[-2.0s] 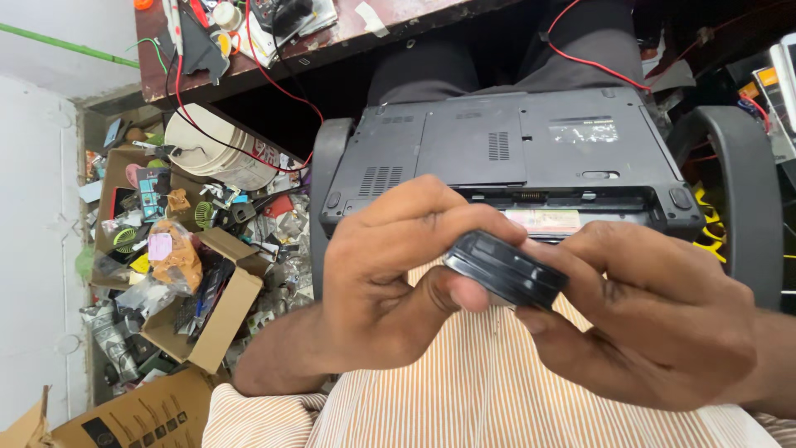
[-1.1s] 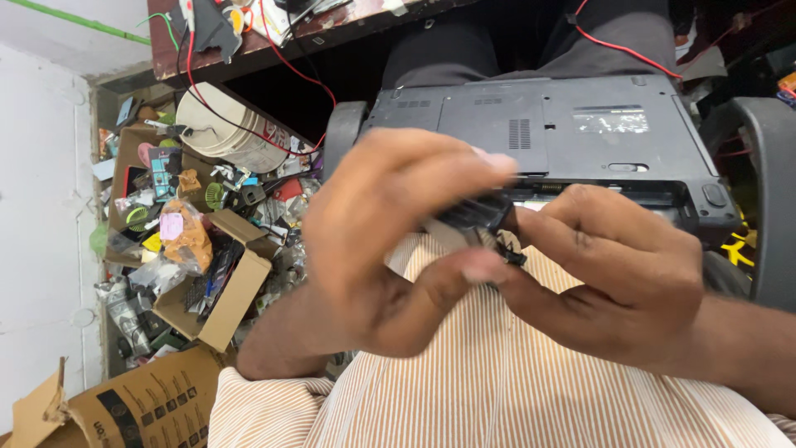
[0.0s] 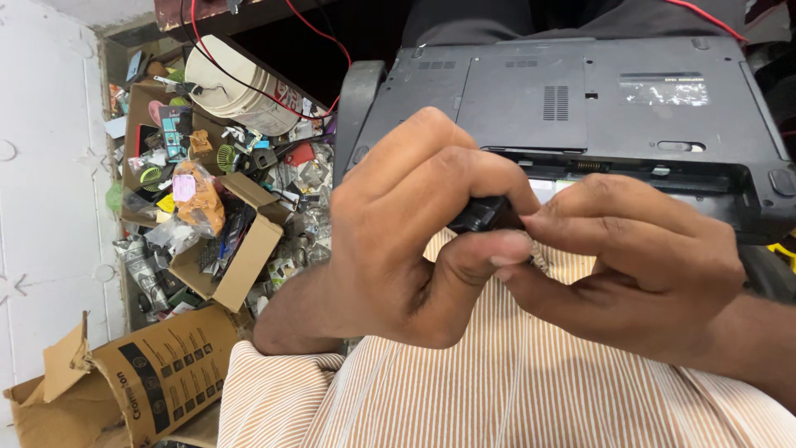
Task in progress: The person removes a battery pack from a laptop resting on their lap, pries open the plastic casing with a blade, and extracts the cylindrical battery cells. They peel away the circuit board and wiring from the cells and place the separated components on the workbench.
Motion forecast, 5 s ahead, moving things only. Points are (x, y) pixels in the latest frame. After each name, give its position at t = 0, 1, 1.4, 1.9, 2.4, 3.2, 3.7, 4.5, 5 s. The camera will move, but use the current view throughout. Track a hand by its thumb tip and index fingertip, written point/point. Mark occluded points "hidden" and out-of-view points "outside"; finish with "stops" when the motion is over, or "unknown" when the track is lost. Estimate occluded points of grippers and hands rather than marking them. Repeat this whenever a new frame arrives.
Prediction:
black laptop battery casing: (485, 218) (529, 270) (545, 272) (545, 275) (562, 270) (570, 276) (565, 281) (562, 282) (591, 279)
left hand: (535, 248)/(517, 195) (495, 300)/(492, 242) (512, 291)/(515, 258) (513, 311)/(505, 295) (534, 293)/(522, 257) (532, 289)/(506, 278) (520, 282)/(528, 261) (527, 277)/(532, 262) (548, 286)/(533, 274)
right hand: (506, 258)/(538, 215) (597, 301)/(594, 264) (574, 305)/(569, 264) (579, 314)/(569, 282) (599, 303)/(608, 267) (634, 317)/(651, 267) (636, 332)/(650, 294) (615, 324)/(637, 299) (612, 323)/(633, 292)

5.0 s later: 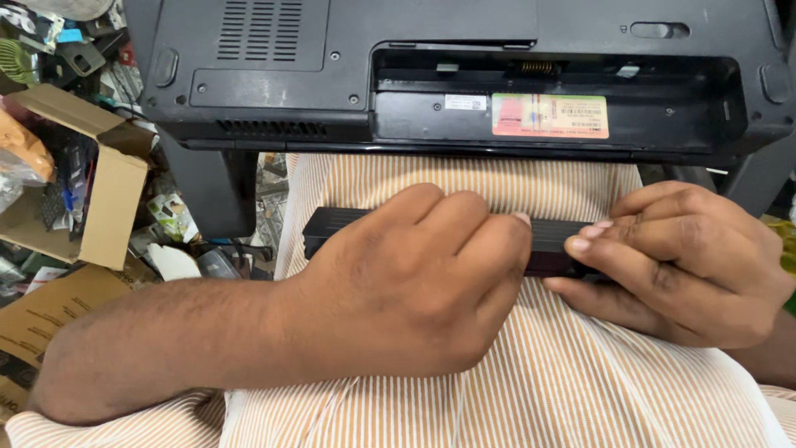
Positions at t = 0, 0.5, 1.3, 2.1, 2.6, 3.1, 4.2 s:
black laptop battery casing: (537, 244) (536, 241) (540, 258) (541, 258) outside outside outside
left hand: (485, 270)/(465, 257) (493, 262)/(477, 263) (513, 277)/(507, 264) (572, 305)/(518, 237) unknown
right hand: (553, 284)/(583, 249) (538, 302)/(555, 248) (590, 310)/(616, 252) (594, 302)/(626, 219) unknown

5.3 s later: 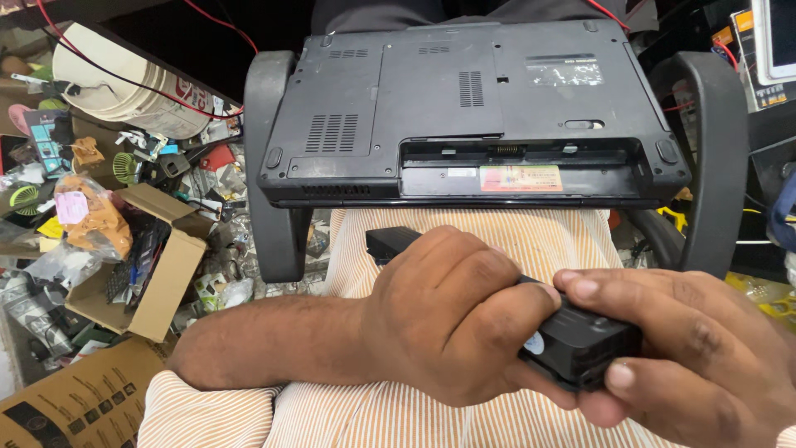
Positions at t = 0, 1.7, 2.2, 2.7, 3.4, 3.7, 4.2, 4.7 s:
black laptop battery casing: (560, 333) (503, 281) (487, 300) (516, 310) (516, 325) (514, 334) (541, 352) (568, 325)
flat metal prying tool: hidden hidden hidden (703, 280) (669, 338) (694, 353) (732, 353) (724, 72)
left hand: (564, 400)/(526, 297) (533, 347)/(488, 231) (540, 357)/(484, 240) (564, 362)/(514, 256) (555, 371)/(516, 261) (550, 377)/(509, 273) (572, 393)/(541, 286) (568, 421)/(557, 300)

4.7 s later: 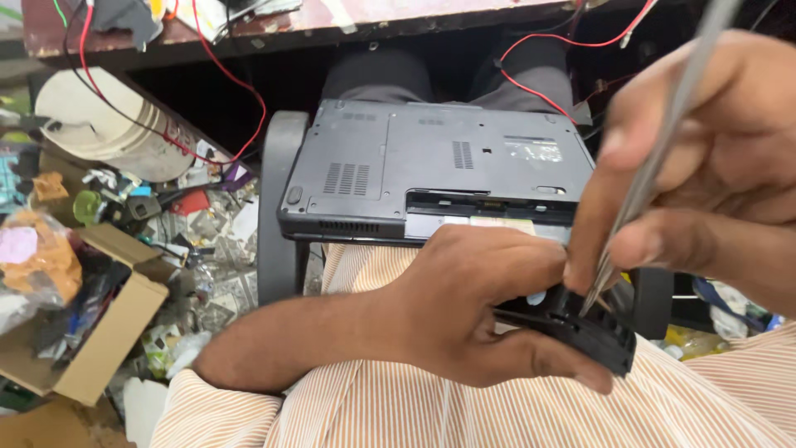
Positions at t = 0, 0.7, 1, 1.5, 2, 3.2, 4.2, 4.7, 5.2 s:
black laptop battery casing: (572, 324) (554, 343) (552, 343) (555, 355) (548, 356) (518, 319) (492, 323) (533, 360) (556, 394)
flat metal prying tool: (657, 156) (576, 175) (546, 171) (469, 185) (482, 188) (666, 400) (638, 364) (625, 347) hidden
left hand: (580, 395)/(561, 307) (543, 404)/(549, 321) (542, 396)/(553, 315) (535, 408)/(554, 317) (529, 414)/(558, 311) (545, 397)/(525, 308) (492, 380)/(491, 292) (541, 411)/(520, 311) (548, 428)/(541, 345)
right hand: (623, 229)/(622, 141) (573, 256)/(553, 180) (532, 263)/(506, 171) (499, 287)/(460, 220) (520, 263)/(492, 218) (657, 396)/(626, 353) (629, 345)/(631, 329) (542, 385)/(629, 324) (550, 401)/(573, 337)

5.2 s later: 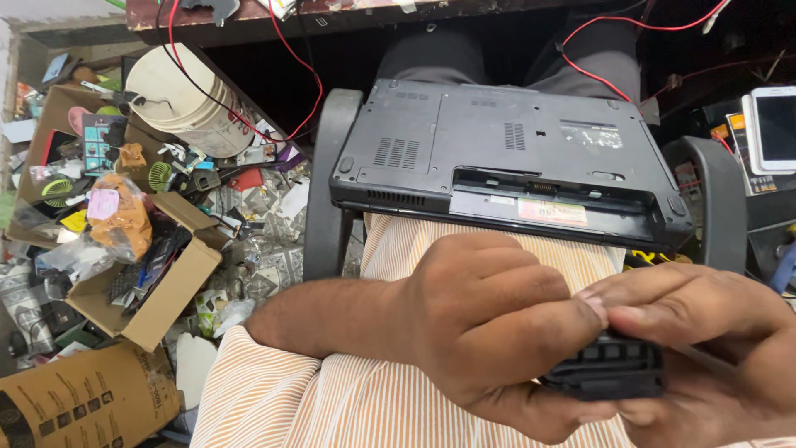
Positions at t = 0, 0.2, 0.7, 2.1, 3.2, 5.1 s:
black laptop battery casing: (603, 367) (613, 380) (614, 374) (465, 141) (548, 200) (501, 144)
black labelled battery cover: hidden hidden hidden (458, 147) (565, 200) hidden
right hand: (595, 377)/(628, 310) (618, 412)/(630, 328) (612, 407)/(651, 333) (538, 228)/(593, 221) (629, 114)/(690, 111) outside/(624, 26)

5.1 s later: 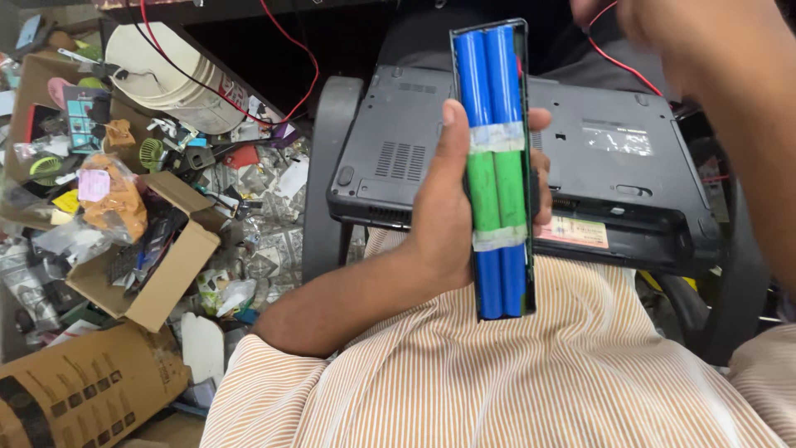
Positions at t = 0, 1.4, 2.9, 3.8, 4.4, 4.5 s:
black laptop battery casing: (512, 172) (539, 240) (541, 245) (585, 270) (584, 262) (577, 251)
blue and green battery cells: (496, 177) (519, 247) (547, 257) (591, 297) (595, 302) (591, 294)
flat metal prying tool: hidden (735, 301) (729, 259) outside (780, 208) (776, 194)
left hand: (441, 108)/(548, 124) (460, 203)/(571, 243) (494, 236)/(599, 187) (562, 304)/(612, 276) (579, 295)/(614, 266) (570, 287)/(612, 260)
right hand: outside/(660, 35) (717, 291)/(701, 273) (773, 272)/(722, 242) (789, 191)/(740, 198) (782, 163)/(729, 143) (758, 163)/(709, 147)

